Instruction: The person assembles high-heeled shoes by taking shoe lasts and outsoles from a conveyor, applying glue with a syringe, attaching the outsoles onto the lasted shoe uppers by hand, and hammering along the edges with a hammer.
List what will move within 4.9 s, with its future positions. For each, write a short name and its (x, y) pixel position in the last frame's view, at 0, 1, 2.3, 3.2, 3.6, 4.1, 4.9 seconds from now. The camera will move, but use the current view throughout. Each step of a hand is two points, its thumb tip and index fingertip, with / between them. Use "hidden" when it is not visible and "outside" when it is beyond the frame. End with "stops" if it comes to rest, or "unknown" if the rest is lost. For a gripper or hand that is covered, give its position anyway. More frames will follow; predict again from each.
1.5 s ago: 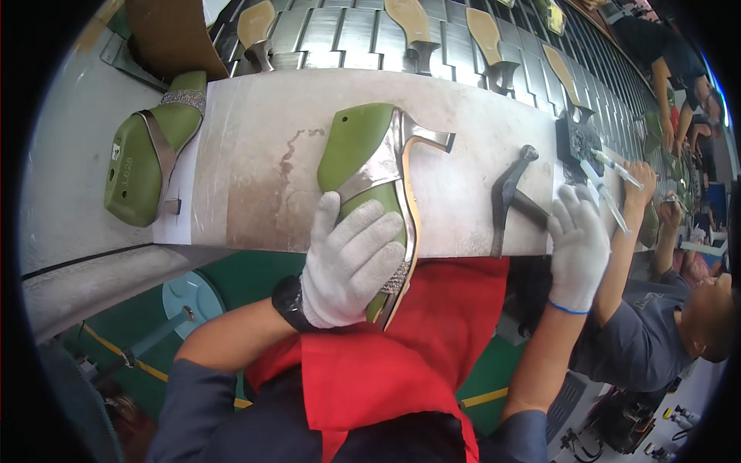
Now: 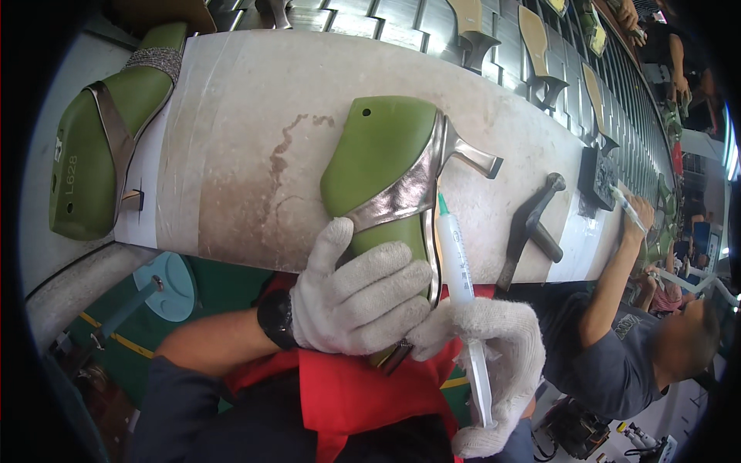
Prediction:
glue syringe with green tip: (462, 295) (510, 326) (601, 217) stops
heeled sandal on green last: (388, 214) (392, 209) (427, 165) (240, 144) (127, 73) (78, 180) (78, 180)
heeled sandal on green last: (110, 137) (110, 137) (108, 132) (73, 172) (96, 165) (154, 106) (129, 111)
tan outsole with heel: (595, 104) (595, 104) (595, 104) (595, 104) (595, 104) (604, 101) (621, 64)
left hand: (410, 308)/(413, 298) (405, 293)/(412, 298) (91, 193)/(55, 172) unknown
right hand: (444, 458)/(469, 308) (550, 396)/(522, 314) (440, 249)/(477, 172) (216, 236)/(265, 103) (162, 289)/(144, 205) (610, 100)/(618, 99) (632, 74)/(639, 79)

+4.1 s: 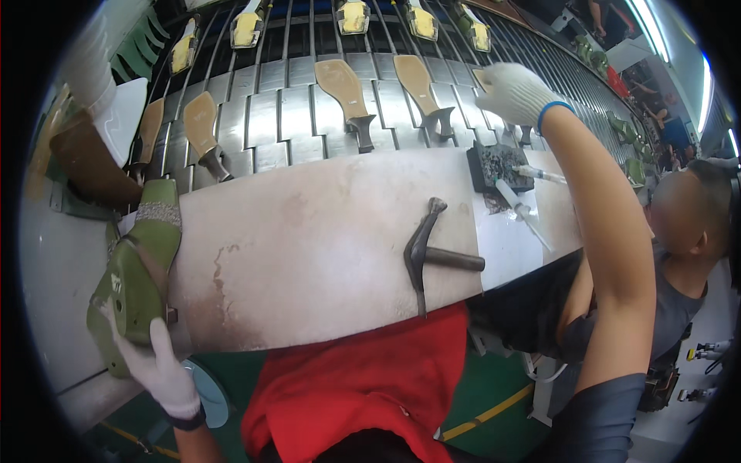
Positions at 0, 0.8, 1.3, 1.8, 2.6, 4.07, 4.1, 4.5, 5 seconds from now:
heeled sandal on green last: (145, 260) (124, 269) stops
tan outsole with heel: (491, 90) (499, 37) (465, 21) (446, 23) (314, 211) (386, 337) (381, 347) (290, 352) (269, 360)
sandal upper on green last: (475, 29) (475, 29) (455, 26) (399, 23) (183, 230) (199, 303) (200, 312) (171, 348) (207, 321)
left hand: (144, 323)/(110, 305) (356, 234)/(354, 175) (356, 232)/(350, 189) (350, 221)/(342, 162) (156, 249)/(163, 181) (144, 330)/(168, 182) (153, 333)/(172, 190) (153, 427)/(190, 293) (210, 444)/(207, 317)
right hand: (478, 94)/(490, 85) (508, 45)/(519, 45) (455, 35)/(481, 23) (437, 53)/(454, 52) (325, 237)/(311, 221) (353, 373)/(336, 359) (343, 381)/(326, 364) (253, 406)/(245, 367) (253, 397)/(242, 381)

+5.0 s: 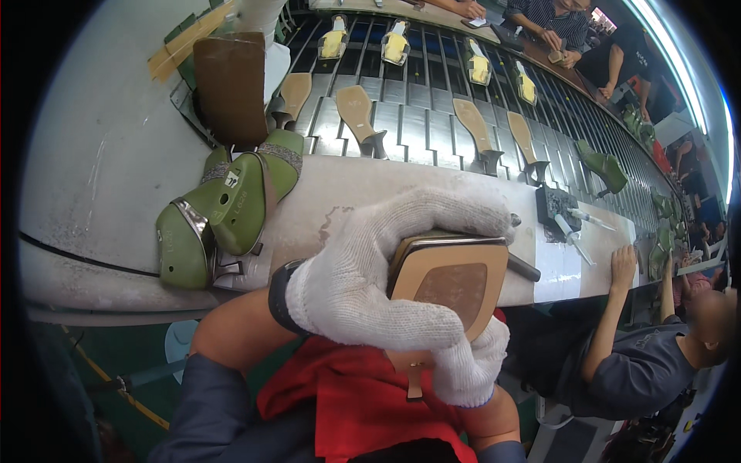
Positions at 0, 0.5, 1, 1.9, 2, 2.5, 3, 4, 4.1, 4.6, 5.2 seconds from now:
tan outsole with heel: (443, 295) (440, 296) (432, 314) (474, 259) (475, 258) (472, 257) (411, 322) (332, 301) (333, 304) (442, 261) (392, 286)
sandal upper on green last: (434, 238) (427, 242) (422, 245) (427, 249) (427, 251) (425, 260) (404, 273) (372, 267) (376, 270) (485, 219) (369, 275)
left hand: (447, 329)/(488, 217) (440, 327)/(480, 220) (455, 266)/(480, 224) (463, 154)/(499, 163) (468, 157)/(501, 161) (455, 229)/(491, 168) (388, 290)/(385, 257) (343, 259)/(337, 236) (344, 255)/(340, 234) (361, 169)/(399, 177) (402, 161)/(433, 211)
right hand: (429, 322)/(409, 312) (426, 322)/(401, 308) (422, 330)/(399, 316) (488, 265)/(449, 250) (490, 260)/(453, 245) (485, 260)/(452, 249) (398, 341)/(396, 341) (344, 333)/(362, 335) (346, 330)/(367, 335) (537, 261)/(515, 235) (417, 266)/(420, 225)

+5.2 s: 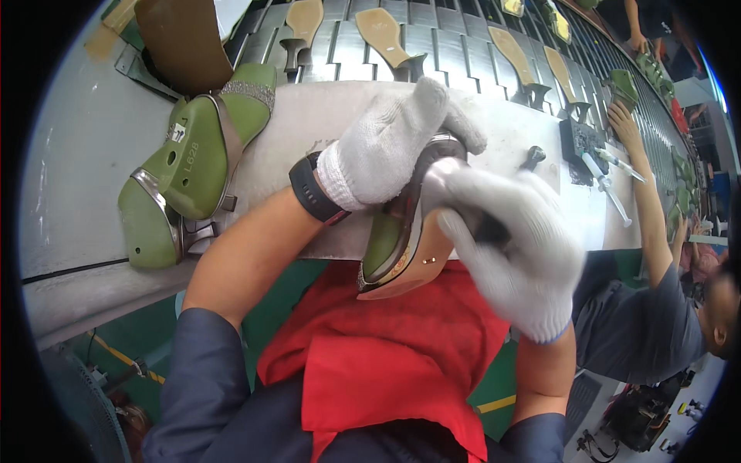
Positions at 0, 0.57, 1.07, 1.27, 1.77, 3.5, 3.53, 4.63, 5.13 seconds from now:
tan outsole with heel: (424, 245) (419, 229) (417, 223) (415, 220) (384, 216) (463, 220) (462, 220) (463, 217) (431, 192)
sandal upper on green last: (391, 231) (384, 223) (388, 217) (386, 214) (357, 213) (422, 216) (422, 216) (426, 215) (400, 161)
left hand: (434, 72)/(469, 143) (425, 70)/(473, 144) (427, 78)/(465, 146) (425, 78)/(461, 146) (403, 90)/(424, 113) (486, 130)/(495, 117) (485, 134)/(493, 116) (489, 116)/(493, 125) (385, 201)/(356, 141)
right hand: (456, 217)/(465, 163) (455, 209)/(451, 162) (453, 228)/(444, 159) (451, 227)/(440, 158) (459, 143)/(454, 126) (462, 194)/(471, 152) (462, 197)/(471, 152) (448, 214)/(474, 171) (441, 198)/(458, 155)

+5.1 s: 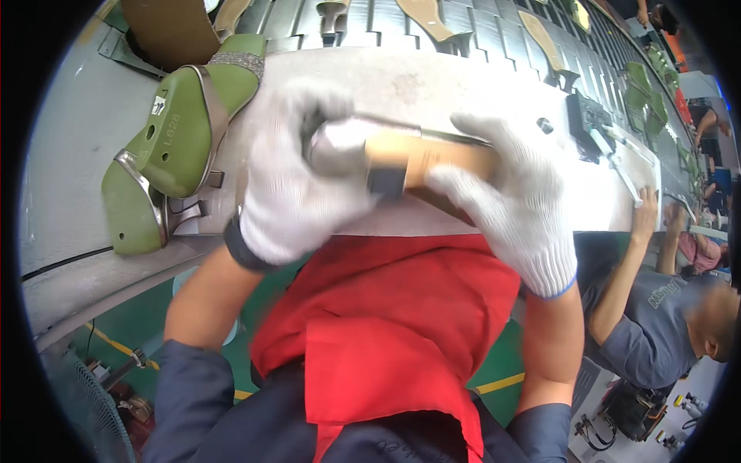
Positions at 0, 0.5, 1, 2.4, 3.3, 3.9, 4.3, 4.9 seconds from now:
cobbler's hammer: (545, 127) (545, 127) (545, 127) (545, 127) (545, 127) (519, 179) (563, 219) (583, 163)
tan outsole with heel: (434, 162) (409, 213) (383, 228) (428, 215) (436, 210) (457, 194) (476, 191) (475, 203)
sandal upper on green last: (399, 127) (400, 167) (385, 165) (414, 167) (440, 166) (449, 164) (459, 166) (469, 181)
left hand: (383, 171)/(348, 105) (393, 247)/(385, 170) (398, 245)/(387, 187) (411, 233)/(410, 185) (414, 273)/(422, 164) (432, 194)/(444, 134) (465, 195)/(473, 117) (450, 206)/(491, 130)
right hand: (446, 169)/(464, 121) (426, 211)/(437, 161) (400, 218)/(423, 200) (422, 226)/(436, 154) (494, 178)/(526, 130) (530, 191)/(527, 148) (517, 221)/(532, 182) (570, 167)/(553, 148)

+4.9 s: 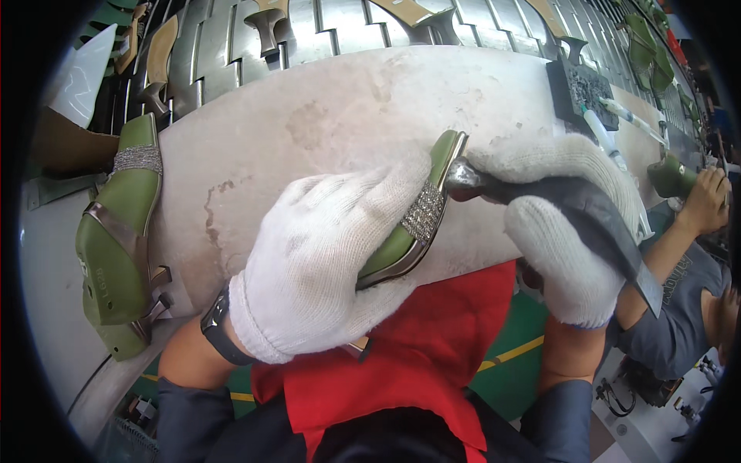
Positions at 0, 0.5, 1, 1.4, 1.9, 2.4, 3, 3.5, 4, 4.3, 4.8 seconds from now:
cobbler's hammer: (562, 203) (548, 182) (510, 275) (444, 365) (390, 391) (367, 382) (366, 397) (532, 281) hidden hidden (433, 416)
tan outsole with heel: (405, 272) (408, 274) (403, 275) (391, 280) (369, 288) (365, 283) (369, 274) (433, 249) (470, 379) (436, 423) (368, 272)
sandal upper on green last: (396, 243) (402, 249) (401, 250) (398, 249) (370, 245) (374, 234) (369, 228) (378, 197) (408, 379) (268, 331) (307, 248)
left hand: (383, 268)/(417, 168) (392, 270)/(423, 170) (395, 268)/(420, 166) (387, 272)/(413, 175) (340, 258)/(356, 192) (351, 246)/(365, 186) (354, 247)/(360, 184) (391, 267)/(333, 18) (482, 368)/(630, 379) (463, 373)/(539, 413) (367, 307)/(348, 311)
right hand: (542, 202)/(521, 160) (521, 190)/(500, 159) (483, 281)/(490, 220) (405, 344)/(414, 313) (386, 343)/(400, 325) (359, 355)/(364, 335) (378, 339)/(370, 321) (503, 215)/(497, 198) outside outside (420, 376)/(421, 346)

